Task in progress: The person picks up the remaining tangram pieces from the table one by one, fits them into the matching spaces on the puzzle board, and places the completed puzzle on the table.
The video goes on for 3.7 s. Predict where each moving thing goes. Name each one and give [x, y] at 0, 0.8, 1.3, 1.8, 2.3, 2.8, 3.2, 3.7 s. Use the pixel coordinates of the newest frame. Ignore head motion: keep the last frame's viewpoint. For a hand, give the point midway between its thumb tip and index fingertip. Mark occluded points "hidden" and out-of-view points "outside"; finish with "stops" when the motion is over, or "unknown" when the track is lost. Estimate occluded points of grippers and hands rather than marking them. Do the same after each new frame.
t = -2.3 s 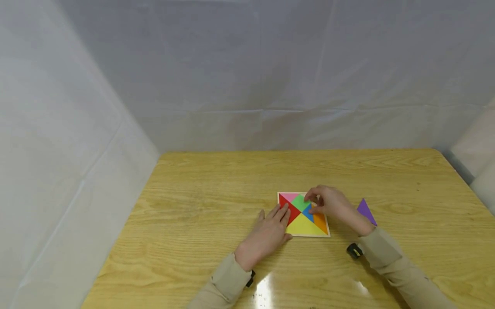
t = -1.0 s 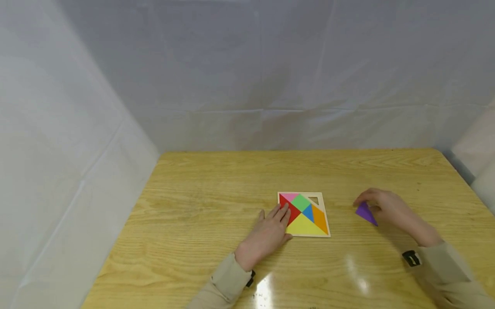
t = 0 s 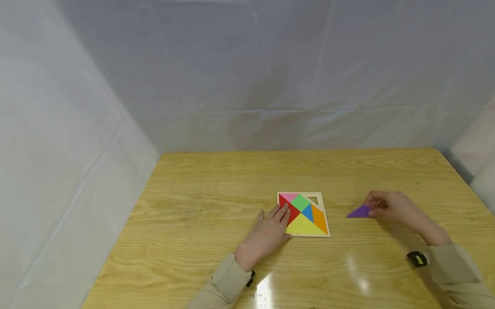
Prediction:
purple triangle tangram piece: [361, 212] [360, 202] [350, 200] [338, 197] [329, 196] [321, 199] [318, 200] hidden
right hand: [356, 209] [352, 198] [344, 195] [333, 192] [323, 191] [317, 194] [312, 195] unknown

